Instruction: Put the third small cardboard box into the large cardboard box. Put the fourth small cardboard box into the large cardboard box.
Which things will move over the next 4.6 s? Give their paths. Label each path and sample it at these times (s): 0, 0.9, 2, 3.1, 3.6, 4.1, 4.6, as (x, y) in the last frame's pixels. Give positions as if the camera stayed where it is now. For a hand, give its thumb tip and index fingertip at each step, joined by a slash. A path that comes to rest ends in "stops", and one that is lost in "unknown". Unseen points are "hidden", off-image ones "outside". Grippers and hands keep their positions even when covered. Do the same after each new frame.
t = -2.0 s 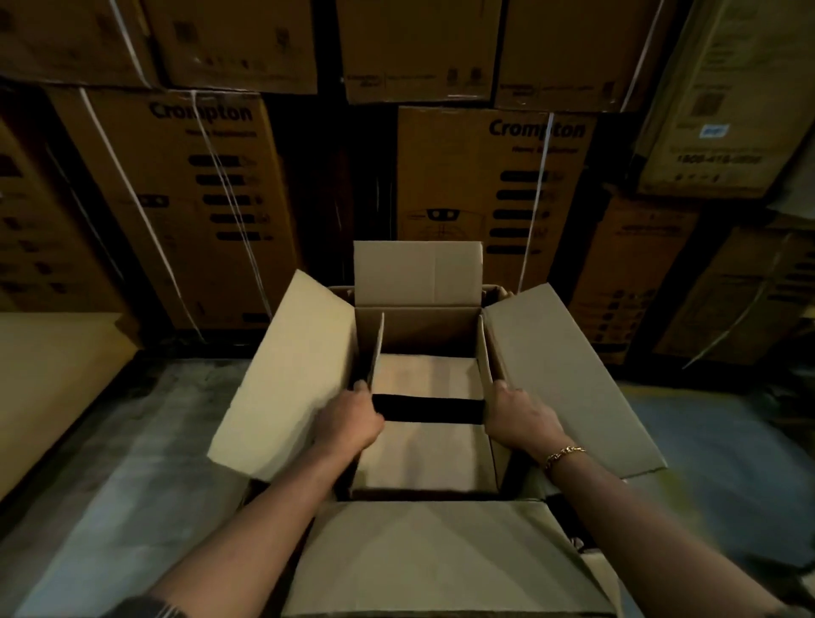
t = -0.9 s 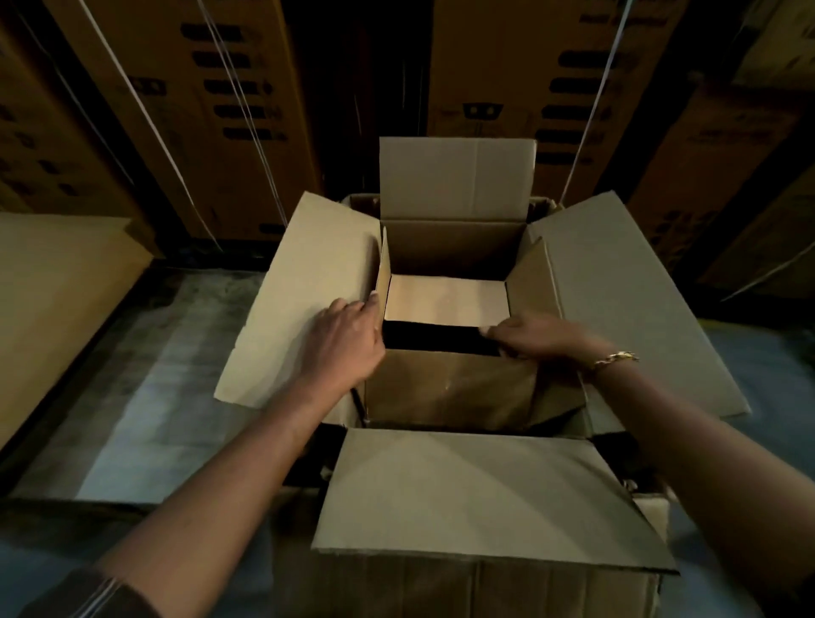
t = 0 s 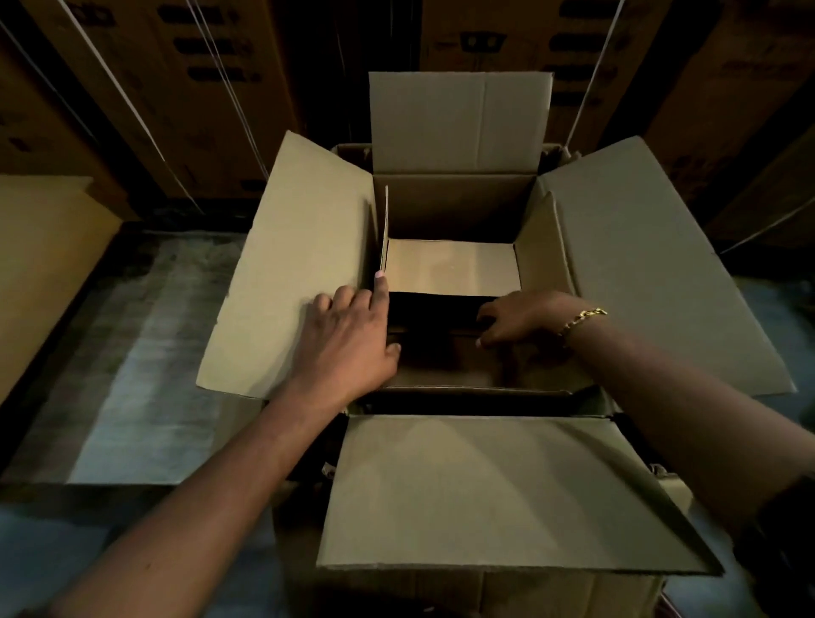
small brown cardboard box: (469, 306) (468, 295) (463, 294) (460, 295) (452, 284) stops
left hand: (402, 337)/(380, 262) (407, 250)/(387, 193) (409, 219)/(391, 165) (395, 260)/(378, 207) (410, 255)/(379, 201) (293, 179)/(239, 95) outside
right hand: (477, 341)/(479, 323) (479, 238)/(493, 196) (513, 224)/(526, 174) (534, 284)/(552, 222) (535, 279)/(554, 221) (443, 214)/(463, 133) outside

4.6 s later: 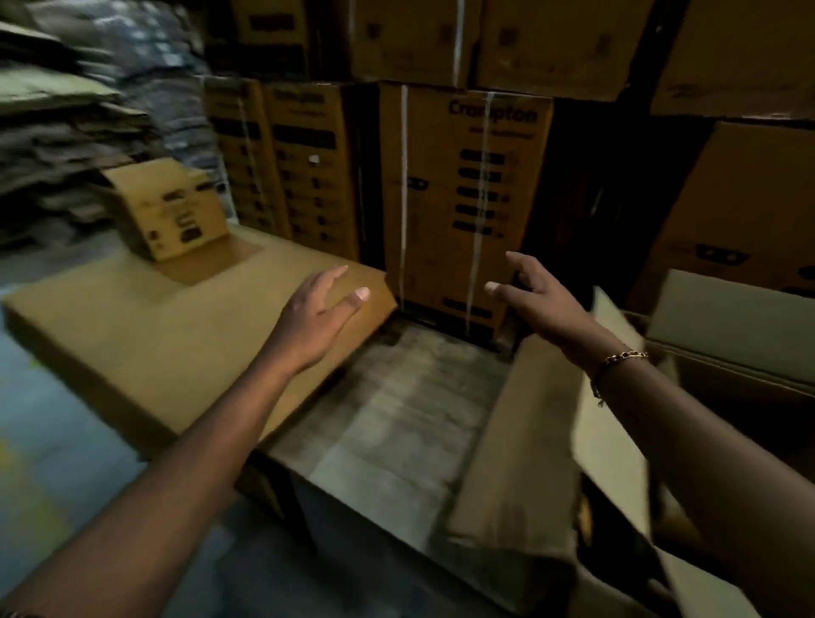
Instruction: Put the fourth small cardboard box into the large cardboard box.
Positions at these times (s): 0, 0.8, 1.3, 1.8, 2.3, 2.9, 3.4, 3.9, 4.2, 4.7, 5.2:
small yellow printed cardboard box with torn flap: (166, 210) (166, 210) (166, 210) (166, 210) (166, 210) (160, 205) (178, 229) (182, 256) (192, 260) (201, 263) (217, 230)
left hand: (362, 287)/(348, 262) outside/(2, 257) outside outside/(14, 220) (34, 192)/(50, 200) (111, 175)/(124, 187) (120, 201)/(134, 214) (109, 217)/(134, 236) (124, 204)/(159, 226) (139, 214)/(165, 236) (125, 204)/(162, 201)
right hand: (488, 282)/(506, 249) (174, 233)/(182, 221) (109, 230)/(116, 225) (82, 210)/(120, 217) (118, 206)/(131, 206) (135, 188)/(158, 195) (153, 210)/(165, 211) (154, 240)/(168, 243) (171, 225)/(192, 242) (165, 222)/(208, 253) (160, 225)/(198, 231)

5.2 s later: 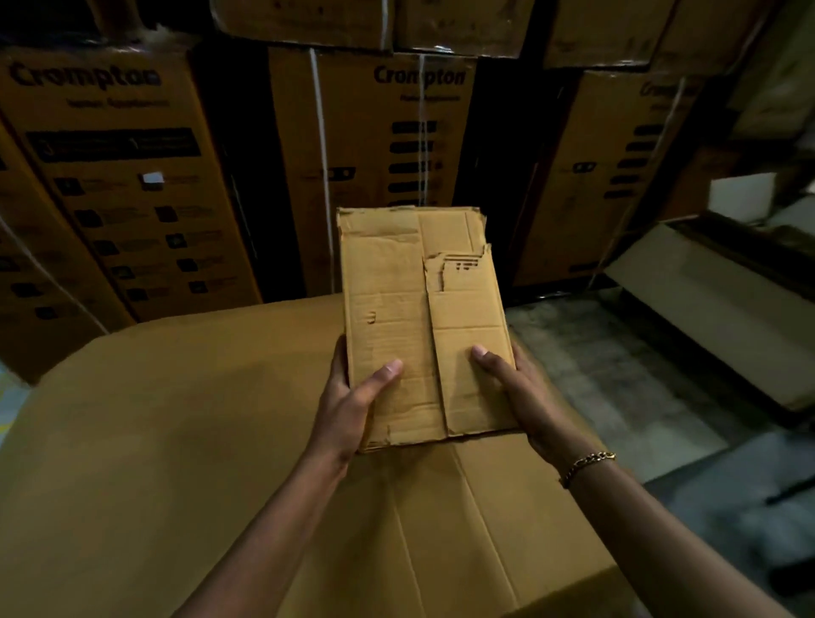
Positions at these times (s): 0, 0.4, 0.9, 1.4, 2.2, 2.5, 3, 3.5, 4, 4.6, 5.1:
small yellow printed cardboard box with torn flap: (424, 327) (642, 291) outside outside outside outside outside outside (797, 262) (761, 284) (773, 278)
left hand: (398, 367)/(372, 331) (685, 336)/(618, 283) outside outside outside outside outside outside outside outside/(791, 265) outside/(803, 254)
right hand: (478, 357)/(484, 335) (771, 340)/(748, 311) outside outside outside outside outside outside outside outside/(814, 257) outside

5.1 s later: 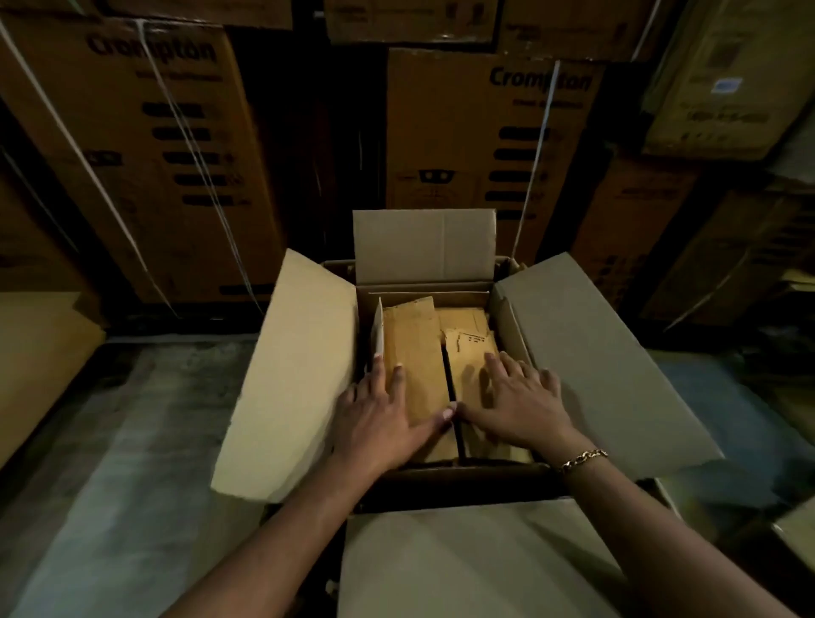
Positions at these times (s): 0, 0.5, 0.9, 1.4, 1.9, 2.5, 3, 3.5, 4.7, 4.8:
small yellow printed cardboard box with torn flap: (446, 382) (458, 385) (451, 383) (451, 397) (466, 412) (460, 422) (449, 390) (448, 382) (441, 386) (444, 380)
left hand: (452, 411)/(399, 359) (393, 368)/(378, 334) (354, 382)/(328, 340) (349, 417)/(319, 391) (426, 449)/(401, 413) (446, 490)/(391, 408) (418, 423)/(385, 381) (404, 304)/(368, 268) (398, 272)/(384, 290) (399, 272)/(383, 281)
right hand: (453, 400)/(488, 349) (549, 392)/(554, 339) (548, 378)/(559, 341) (512, 410)/(499, 394) (520, 479)/(545, 480) (512, 501)/(511, 448) (489, 383)/(499, 344) (480, 272)/(495, 283) (462, 275)/(474, 281) (471, 259)/(484, 248)

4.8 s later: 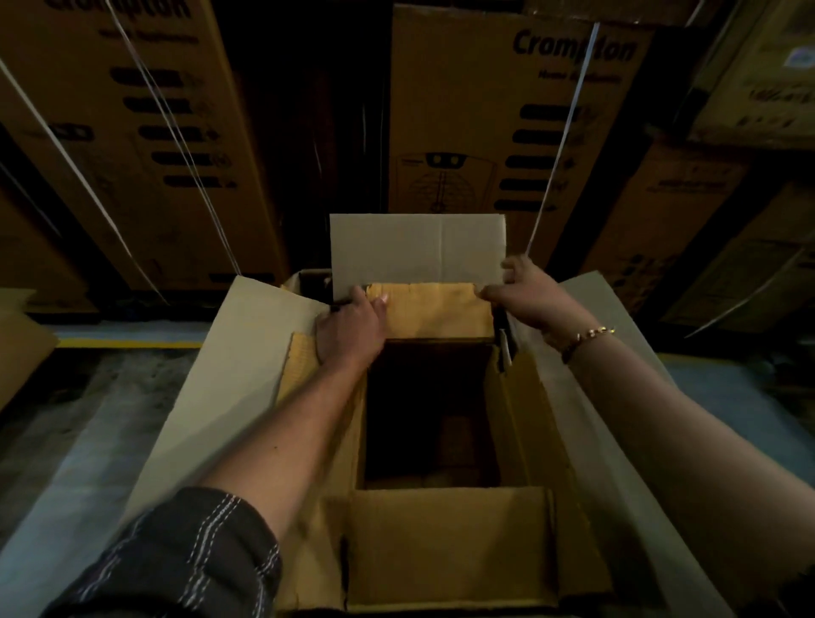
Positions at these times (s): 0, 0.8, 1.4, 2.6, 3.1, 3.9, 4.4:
small yellow printed cardboard box with torn flap: (433, 436) (455, 497) (459, 542) (435, 475) (444, 506) (436, 494) (438, 492)
left hand: (383, 294)/(364, 301) (438, 445)/(411, 380) (457, 602)/(406, 596) (416, 399)/(395, 326) (405, 410)/(397, 336) (420, 394)/(412, 325) (427, 404)/(409, 330)
right hand: (473, 284)/(491, 267) outside/(487, 524) outside/(497, 564) outside/(438, 554) outside/(457, 593) outside outside/(467, 509)

